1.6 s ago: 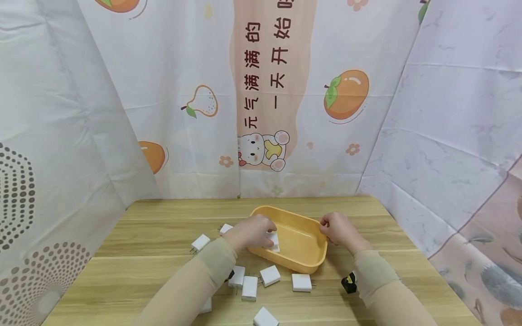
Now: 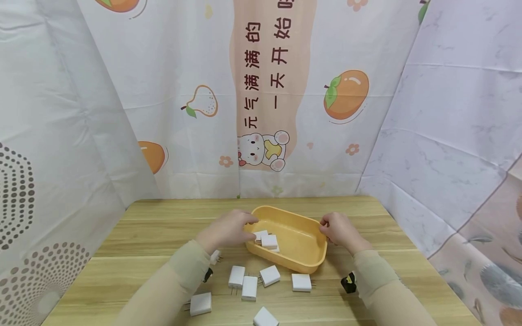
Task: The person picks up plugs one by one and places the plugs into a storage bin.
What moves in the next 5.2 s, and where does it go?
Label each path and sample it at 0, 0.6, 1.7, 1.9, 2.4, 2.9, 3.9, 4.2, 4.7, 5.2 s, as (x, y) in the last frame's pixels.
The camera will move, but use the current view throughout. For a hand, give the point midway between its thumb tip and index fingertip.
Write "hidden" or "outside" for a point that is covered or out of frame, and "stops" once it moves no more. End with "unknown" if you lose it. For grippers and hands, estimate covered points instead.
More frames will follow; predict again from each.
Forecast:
white charger plug: (214, 257) (214, 257) (214, 257) (214, 257) (213, 255) (214, 255) (215, 253) (216, 252) (218, 240) (216, 225)
left hand: (261, 231) (236, 230) (222, 239) (221, 246) (217, 256) (218, 259) (218, 259) (220, 257) (226, 245) (224, 230)

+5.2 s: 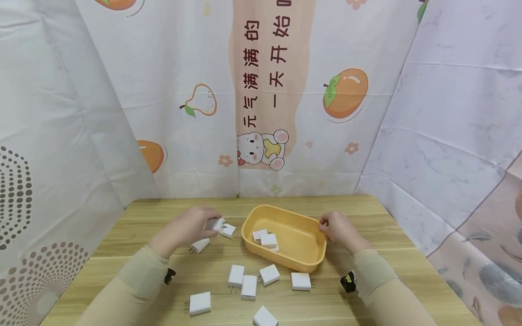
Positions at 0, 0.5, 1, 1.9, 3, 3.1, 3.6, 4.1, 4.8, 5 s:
white charger plug: (215, 225) (215, 223) (225, 221) (248, 219) (260, 218) (261, 217) (267, 215) (266, 217) (268, 224) (267, 224)
left hand: (223, 229) (223, 227) (233, 224) (258, 223) (268, 223) (268, 223) (272, 221) stops

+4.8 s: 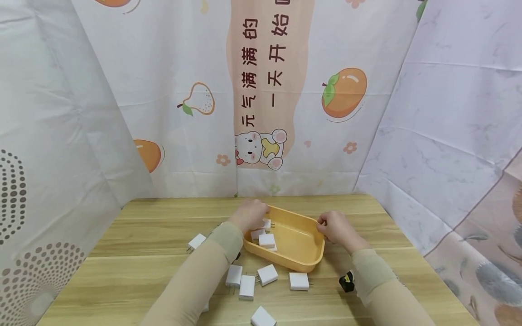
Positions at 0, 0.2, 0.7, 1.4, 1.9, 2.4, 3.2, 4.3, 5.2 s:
left hand: (270, 219) (270, 220) (270, 218) (258, 212) (249, 211) (237, 212) (223, 218) (205, 231) (200, 246)

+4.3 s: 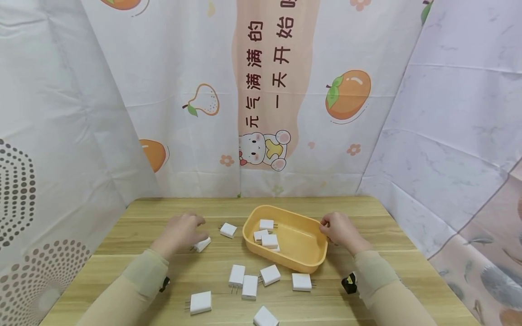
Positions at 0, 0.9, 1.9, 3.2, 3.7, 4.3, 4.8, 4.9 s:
white charger plug: (202, 244) (203, 241) (203, 241) (207, 227) (209, 219) stops
left hand: (209, 231) (204, 246) (206, 244) (210, 234) (215, 224) stops

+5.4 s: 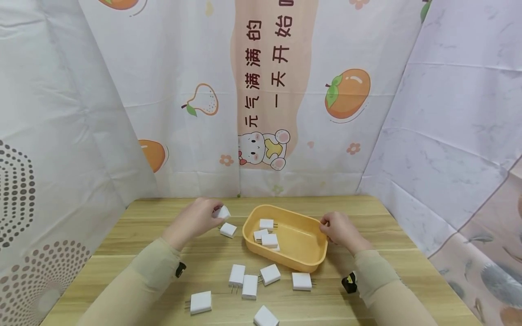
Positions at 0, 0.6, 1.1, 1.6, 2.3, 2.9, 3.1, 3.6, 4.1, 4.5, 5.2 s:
white charger plug: (222, 213) (242, 212) (257, 212) (262, 214) (265, 220) (266, 225) (265, 226) stops
left hand: (228, 217) (249, 215) (262, 217) (267, 221) (269, 224) (268, 229) (267, 229) (266, 228) (268, 226) (264, 227) (251, 232)

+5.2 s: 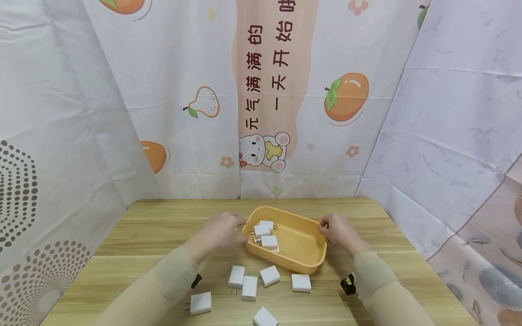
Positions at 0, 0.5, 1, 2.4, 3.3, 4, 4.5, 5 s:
white charger plug: (201, 303) (201, 303) (201, 303) (201, 304) (202, 302) (202, 302) (211, 285) (217, 259)
left hand: (251, 233) (238, 244) (223, 258) (206, 306) (205, 306) (204, 306) (212, 292) (223, 264)

